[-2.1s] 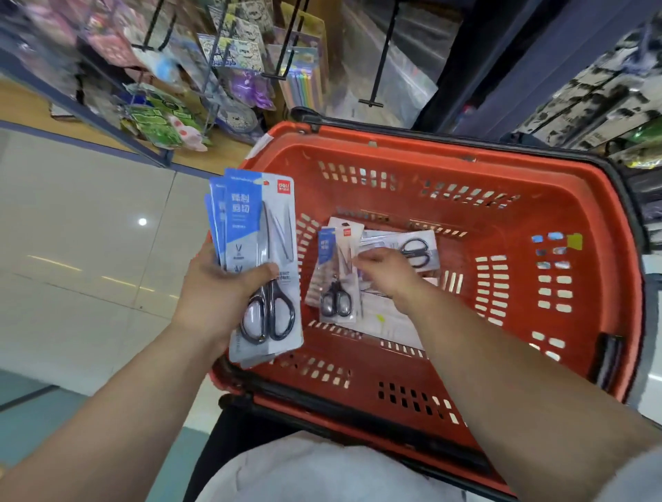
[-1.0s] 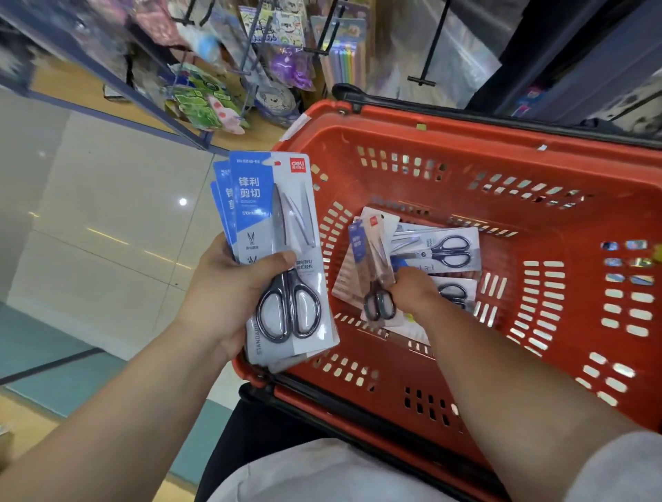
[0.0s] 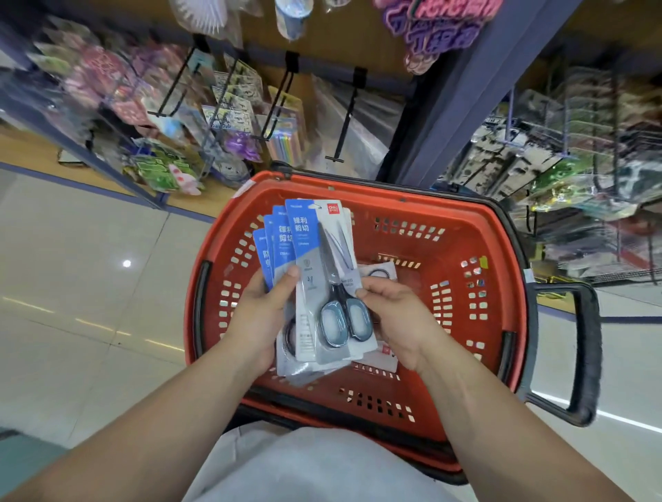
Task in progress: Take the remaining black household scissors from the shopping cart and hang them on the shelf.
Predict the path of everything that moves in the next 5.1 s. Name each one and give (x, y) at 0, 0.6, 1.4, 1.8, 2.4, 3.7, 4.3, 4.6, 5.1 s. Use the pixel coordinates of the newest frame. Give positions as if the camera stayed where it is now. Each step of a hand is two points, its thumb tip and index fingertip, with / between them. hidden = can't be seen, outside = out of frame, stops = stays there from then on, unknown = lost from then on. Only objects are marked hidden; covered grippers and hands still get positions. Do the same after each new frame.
stack of packaged scissors: (288, 300) (265, 271) (279, 259) (289, 281) (308, 301) (258, 293) (280, 293) (269, 296) (216, 276)
teal-handled scissors pack: (331, 279) (346, 272) (344, 269) (374, 257) (349, 267) (264, 290) (285, 337) hidden hidden
navy-handled scissors pack: hidden hidden hidden hidden hidden (328, 298) (300, 280) (265, 289) (215, 273)
navy-handled scissors pack: hidden hidden hidden hidden hidden hidden hidden (308, 262) (307, 289)
left hand: (301, 267)/(302, 259) (286, 281)/(288, 269) (299, 261)/(309, 258) (273, 257)/(283, 250) (296, 268)/(308, 260) (271, 287)/(260, 268) (281, 257)/(286, 263) (275, 292)/(273, 272) (228, 281)/(216, 256)
right hand: (355, 293)/(343, 291) (370, 282)/(354, 281) (335, 292)/(342, 269) (362, 283)/(373, 255) (341, 284)/(345, 269) (340, 299)/(341, 293) (320, 287)/(314, 278) (292, 286)/(290, 285) (307, 284)/(320, 292)

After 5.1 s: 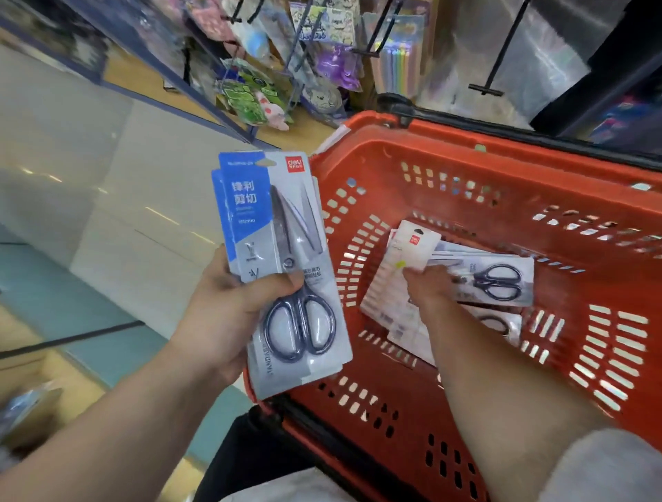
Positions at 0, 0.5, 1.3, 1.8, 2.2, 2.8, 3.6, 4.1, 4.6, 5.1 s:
stack of packaged scissors: (281, 274) (305, 288) (407, 343) (372, 344) (409, 359) (349, 296) (323, 314) (284, 289) (68, 280) (33, 244)
navy-handled scissors pack: (281, 269) (305, 284) (405, 329) (368, 330) hidden hidden hidden hidden hidden hidden
navy-handled scissors pack: (399, 273) (411, 295) (500, 401) (495, 353) (420, 371) (356, 302) (330, 316) (282, 293) outside outside
black-handled scissors pack: (416, 336) (416, 336) hidden hidden hidden (440, 345) (495, 329) outside hidden hidden
left hand: (295, 288)/(286, 241) (322, 303)/(306, 253) (436, 360)/(424, 283) (410, 351)/(401, 287) (437, 371)/(414, 302) (365, 309)/(353, 263) (347, 323)/(323, 254) (301, 285)/(289, 213) (9, 328)/(125, 177) outside/(62, 88)
right hand: (400, 266)/(414, 277) (418, 279)/(416, 290) (478, 339)/(487, 297) (506, 319)/(493, 300) (429, 328)/(458, 291) (466, 350)/(479, 345) (504, 336)/(481, 330) outside unknown

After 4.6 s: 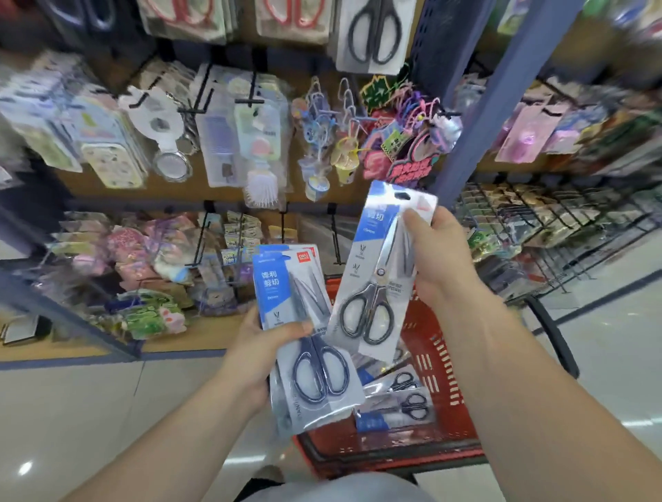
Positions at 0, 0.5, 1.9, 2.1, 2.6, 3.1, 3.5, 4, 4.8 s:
stack of packaged scissors: (303, 337) (307, 319) (315, 96) (305, 95) (314, 90) (320, 129) (327, 164) (311, 158) (342, 94)
navy-handled scissors pack: hidden hidden hidden hidden hidden hidden hidden (297, 138) (342, 88)
navy-handled scissors pack: (306, 336) (315, 315) outside outside outside (357, 54) (369, 74) (406, 65) outside
black-handled scissors pack: (381, 271) (387, 239) outside outside outside outside outside stops
left hand: (316, 338)/(301, 306) (316, 303)/(303, 283) (316, 52)/(294, 48) (306, 46)/(282, 44) (312, 51)/(291, 36) (322, 81)/(280, 78) (340, 124)/(319, 118) (345, 143)/(328, 124) (361, 81)/(346, 51)
right hand: (400, 207)/(399, 213) (387, 246)/(391, 224) outside outside outside outside/(415, 4) (351, 164)/(356, 138) (386, 146)/(387, 140) (529, 8)/outside

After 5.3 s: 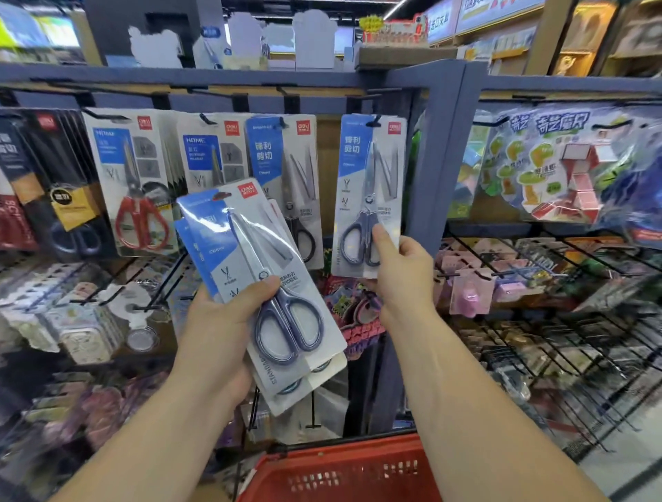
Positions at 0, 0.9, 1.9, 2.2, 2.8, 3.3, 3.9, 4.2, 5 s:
stack of packaged scissors: (261, 293) (259, 333) (267, 360) (257, 339) (256, 322) (258, 314) (237, 336) (247, 348) (240, 351)
teal-handled scissors pack: hidden hidden (256, 373) (254, 346) (253, 325) (260, 313) (234, 335) (237, 354) (292, 331)
navy-handled scissors pack: (261, 288) (253, 326) (355, 289) (379, 223) (378, 196) (361, 190) (359, 182) stops
navy-handled scissors pack: (369, 197) (351, 167) (351, 167) (351, 167) (351, 167) hidden hidden hidden hidden
left hand: (274, 284)/(268, 258) (266, 317)/(262, 288) (283, 348)/(278, 318) (273, 326)/(263, 291) (271, 313)/(263, 279) (271, 308)/(267, 273) (249, 326)/(246, 292) (266, 337)/(261, 307) (256, 342)/(255, 321)
right hand: (374, 219)/(374, 256) (313, 286)/(320, 271) (380, 325)/(378, 316) (397, 269)/(404, 264) (395, 238)/(399, 240) (359, 225)/(361, 238) (340, 264)/(348, 258) (265, 403)/(288, 334) (314, 352)/(320, 342)

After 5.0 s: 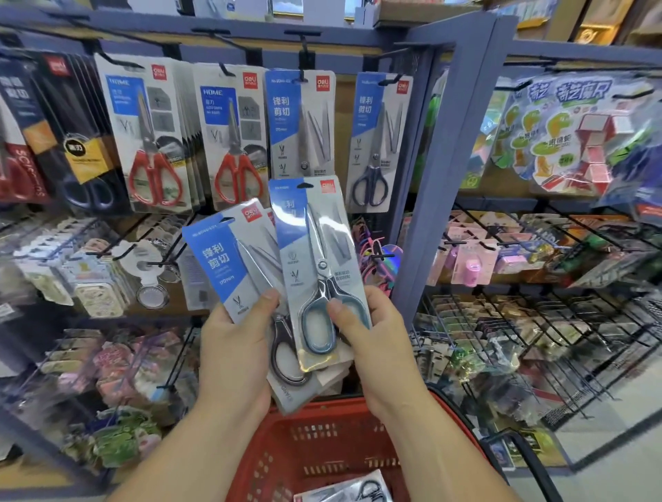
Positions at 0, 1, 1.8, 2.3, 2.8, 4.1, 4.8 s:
stack of packaged scissors: (259, 300) (267, 263) (268, 289) (285, 303) (250, 278) (202, 271) (236, 272)
teal-handled scissors pack: (319, 271) (385, 151) (372, 133) stops
black-handled scissors pack: (259, 295) (267, 259) (267, 284) (320, 283) (351, 240) (305, 149) (295, 146)
black-handled scissors pack: hidden hidden hidden hidden (257, 275) (208, 266) (248, 269)
left hand: (273, 292)/(273, 273) (265, 250)/(270, 227) (269, 274)/(266, 257) (295, 294)/(301, 276) (248, 282)/(249, 261) (196, 278)/(197, 258) (237, 279)/(241, 263)
right hand: (329, 304)/(333, 295) (384, 191)/(380, 215) (291, 307)/(301, 284) (347, 300)/(338, 292) (374, 269)/(372, 262) (320, 178)/(320, 201) (250, 317)/(264, 279)

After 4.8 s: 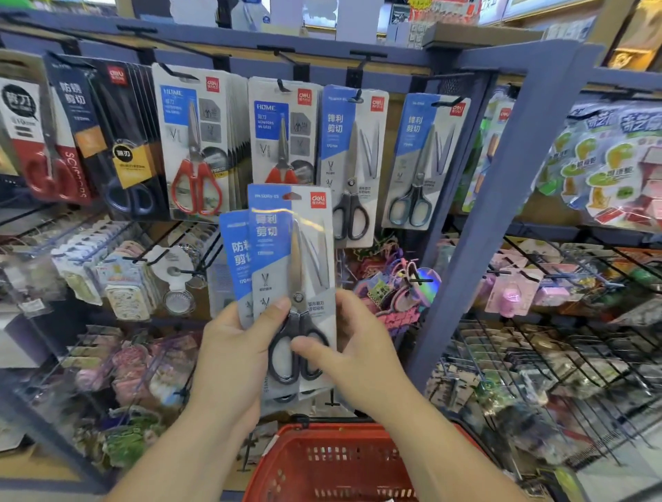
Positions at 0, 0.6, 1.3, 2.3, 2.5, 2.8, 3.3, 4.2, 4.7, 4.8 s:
stack of packaged scissors: (281, 293) (325, 283) (262, 217) (332, 176) (336, 173) (348, 171) (346, 203) hidden hidden hidden
black-handled scissors pack: (293, 290) (371, 263) (380, 179) (376, 184) (377, 179) (382, 178) (382, 212) hidden hidden hidden
left hand: (281, 300)/(285, 283) (334, 358)/(337, 328) (248, 277)/(253, 258) (310, 223)/(313, 216) (319, 223)/(319, 222) (337, 223)/(337, 222) (319, 354)/(300, 332) outside outside outside
right hand: (293, 341)/(307, 301) (366, 298)/(376, 277) (393, 219)/(396, 192) (389, 216)/(377, 223) (383, 213)/(374, 222) (379, 211)/(369, 220) (425, 402)/(429, 401) outside stops

